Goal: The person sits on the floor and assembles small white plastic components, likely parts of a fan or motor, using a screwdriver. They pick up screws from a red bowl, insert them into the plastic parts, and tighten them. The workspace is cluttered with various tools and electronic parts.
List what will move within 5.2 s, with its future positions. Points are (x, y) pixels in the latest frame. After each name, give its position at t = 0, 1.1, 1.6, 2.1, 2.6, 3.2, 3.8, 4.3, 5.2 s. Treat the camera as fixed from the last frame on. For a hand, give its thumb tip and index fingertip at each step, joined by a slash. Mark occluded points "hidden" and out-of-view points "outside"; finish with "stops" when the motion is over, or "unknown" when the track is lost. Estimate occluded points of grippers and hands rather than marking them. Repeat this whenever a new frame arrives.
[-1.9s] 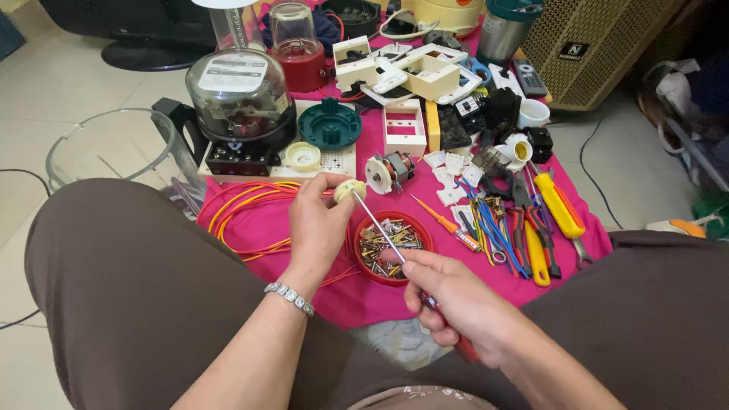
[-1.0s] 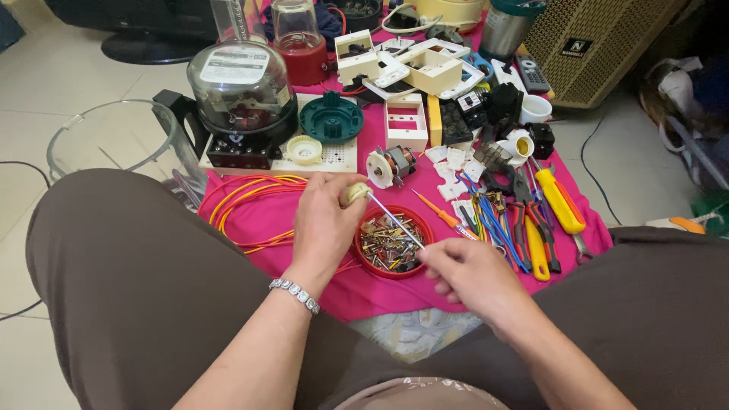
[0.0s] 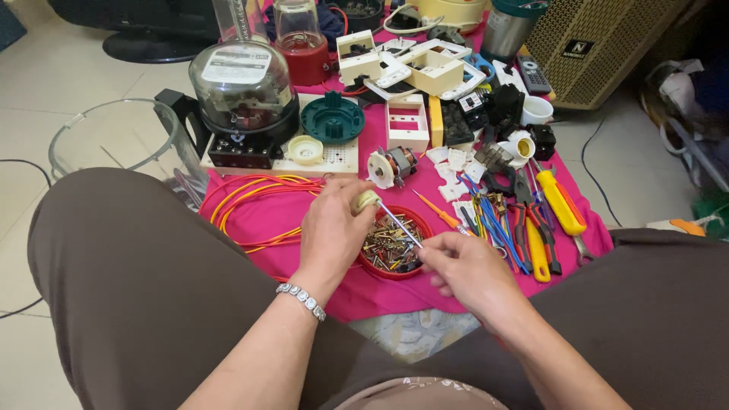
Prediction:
red-handled screwdriver: (431, 256) (426, 251) (426, 251) (428, 254) (430, 256) (443, 253) (453, 225) (445, 246) (445, 246)
round white plastic gear carrier: (366, 202) (361, 201) (361, 202) (363, 204) (364, 205) (359, 194) (356, 184) (379, 189) (394, 203)
left hand: (373, 209)/(375, 187) (372, 208)/(376, 194) (373, 208)/(376, 196) (373, 210)/(378, 197) (372, 208)/(381, 201) (370, 210)/(378, 207) (343, 180)/(344, 171) (373, 180)/(374, 168) (379, 184)/(387, 184)
right hand: (425, 255)/(422, 254) (426, 254)/(421, 251) (425, 252)/(419, 250) (421, 257)/(421, 249) (420, 258)/(422, 251) (432, 256)/(434, 249) (451, 226)/(446, 217) (417, 191)/(416, 186) (384, 226)/(404, 186)

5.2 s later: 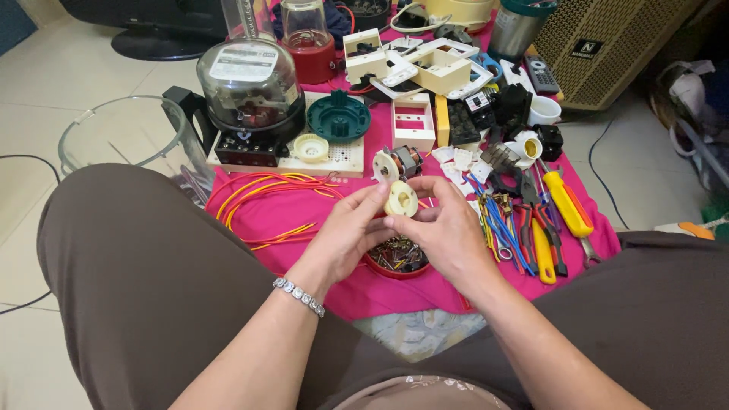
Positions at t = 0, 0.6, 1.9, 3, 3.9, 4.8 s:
round white plastic gear carrier: (400, 202) (394, 208) (349, 198) (323, 189) (413, 206) (424, 210)
white plastic ring cover: (402, 197) (399, 205) (439, 193) (342, 153) stops
small white plastic gear: hidden hidden hidden hidden (403, 212) (393, 199)
left hand: (385, 182)/(393, 183) (384, 184)/(395, 197) (352, 184)/(347, 185) (318, 177)/(312, 179) (397, 190)/(406, 183) (392, 193)/(391, 189)
right hand: (389, 225)/(411, 185) (385, 225)/(397, 187) (447, 193)/(453, 187) (343, 166)/(350, 157) (410, 215)/(416, 188) (431, 217)/(422, 195)

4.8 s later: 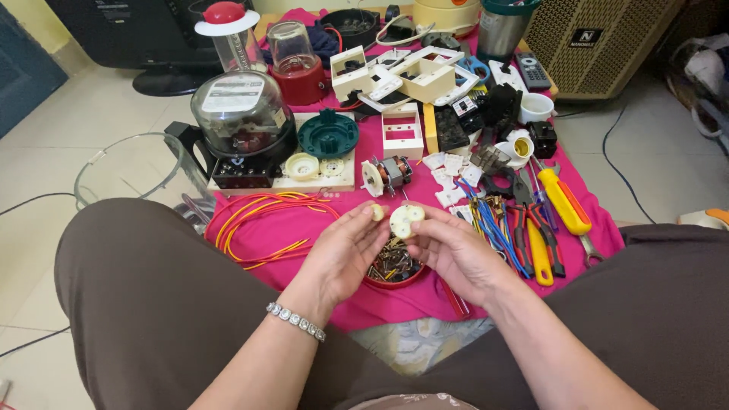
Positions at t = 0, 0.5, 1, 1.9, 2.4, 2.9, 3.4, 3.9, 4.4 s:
round white plastic gear carrier: (406, 221) (417, 228) (408, 231) (408, 225) (397, 232) (377, 239) (374, 241) (378, 238) (392, 232)
small white plastic gear: (376, 212) (367, 209) (376, 215) (327, 212) (330, 220) hidden hidden hidden (327, 233)
small white plastic gear: (416, 213) hidden hidden hidden hidden (381, 226) (378, 228) (370, 222) (339, 225)
left hand: (373, 207)/(375, 202) (359, 205)/(362, 198) (370, 213)/(371, 201) (321, 210)/(323, 201) (329, 207)/(333, 206) (366, 217)/(369, 209) (366, 221)/(371, 217) (361, 217)/(369, 215) (330, 204)/(343, 207)
right hand: (412, 227)/(404, 205) (413, 218)/(402, 206) (378, 235)/(385, 228) (389, 231)/(389, 229) (375, 214)/(381, 213) (382, 246)/(369, 219) (378, 249)/(367, 222) (380, 248)/(373, 219) (384, 231)/(382, 210)

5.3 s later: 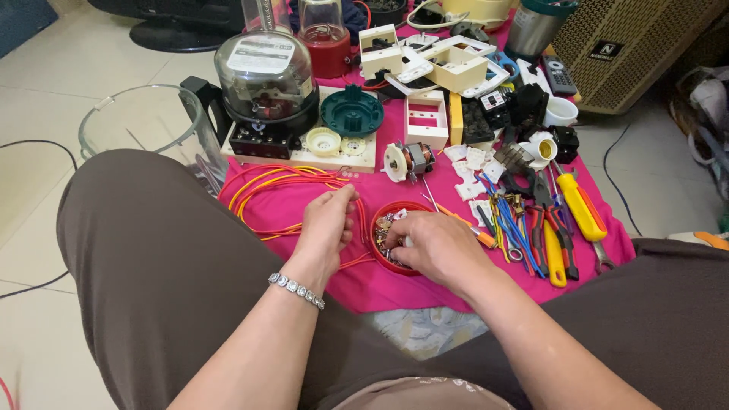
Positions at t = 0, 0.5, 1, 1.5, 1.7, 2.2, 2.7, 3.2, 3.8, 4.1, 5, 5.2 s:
round white plastic gear carrier: (408, 240) (408, 242) (408, 243) (405, 240) (404, 237) (430, 209) (411, 191) (410, 215) hidden hidden hidden hidden
left hand: (352, 188)/(357, 198) (356, 193)/(361, 202) (358, 194)/(363, 204) (358, 195)/(363, 204) (359, 193)/(365, 204) (381, 221)/(383, 209) (375, 222)/(374, 223) (374, 226)/(377, 223) (374, 227)/(377, 223) (373, 226)/(387, 225) (372, 227)/(382, 231) (371, 227)/(383, 232)
right hand: (398, 254)/(393, 253) (401, 256)/(396, 252) (400, 257)/(396, 254) (402, 258)/(401, 255) (394, 256)/(400, 253) (413, 219)/(412, 217) (396, 197)/(396, 194) (399, 221)/(399, 220) (398, 221)/(399, 222) (400, 218)/(403, 223) (395, 219)/(401, 224) (397, 221)/(403, 228)

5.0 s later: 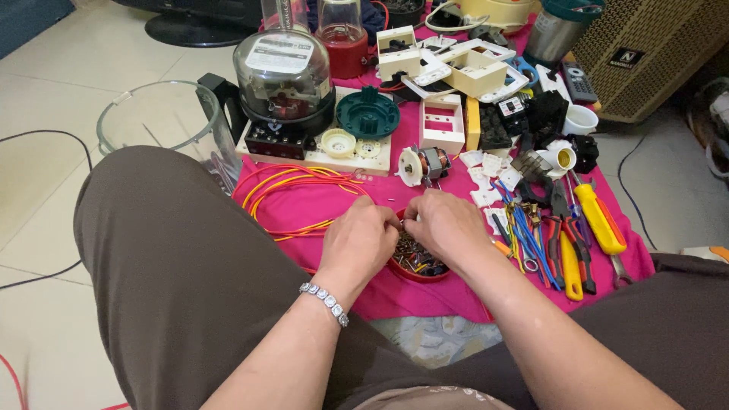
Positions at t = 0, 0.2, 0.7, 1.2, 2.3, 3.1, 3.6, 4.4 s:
round white plastic gear carrier: hidden hidden hidden (427, 206) hidden (419, 200) (435, 180) (465, 249)
left hand: (385, 229)/(396, 233) (385, 229)/(396, 233) (384, 230)/(395, 233) (386, 228)/(396, 233) (385, 230)/(394, 232) (385, 229)/(395, 234) (388, 231)/(396, 241) (393, 208)/(395, 208)
right hand: (408, 221)/(414, 226) (409, 223)/(415, 230) (411, 224)/(413, 230) (416, 216)/(421, 216) (407, 231)/(417, 225) (407, 214)/(414, 212) (418, 188)/(423, 191) (448, 215)/(447, 230)

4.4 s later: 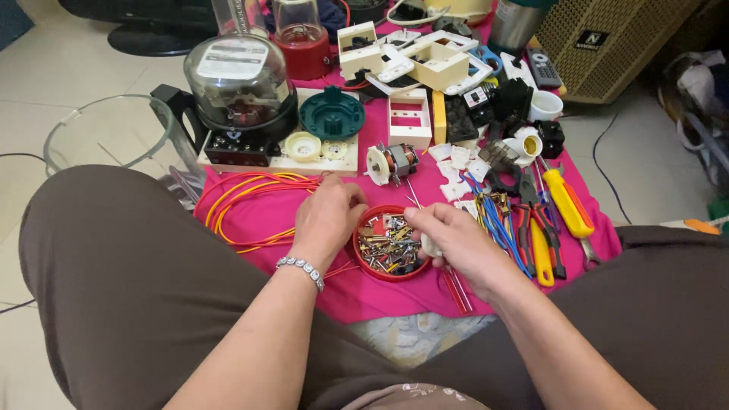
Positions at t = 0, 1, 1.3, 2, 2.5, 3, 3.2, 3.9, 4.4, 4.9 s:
round white plastic gear carrier: (431, 244) (416, 221) (407, 222) (408, 213) (408, 216) (422, 213) (422, 212) (441, 220) stops
left hand: (360, 209)/(362, 208) (397, 214)/(404, 204) (396, 218)/(401, 209) (416, 225)/(406, 202) (355, 188)/(362, 184) (352, 200)/(355, 191) (365, 218)/(372, 215) (358, 226)/(361, 218) (367, 225)/(372, 221) (355, 206)/(357, 197)
right hand: (409, 211)/(412, 226) (448, 204)/(418, 205) (434, 217)/(411, 213) (428, 214)/(416, 211) (429, 214)/(417, 211) (443, 205)/(430, 205) (443, 205)/(431, 203) (455, 199)/(434, 201) stops

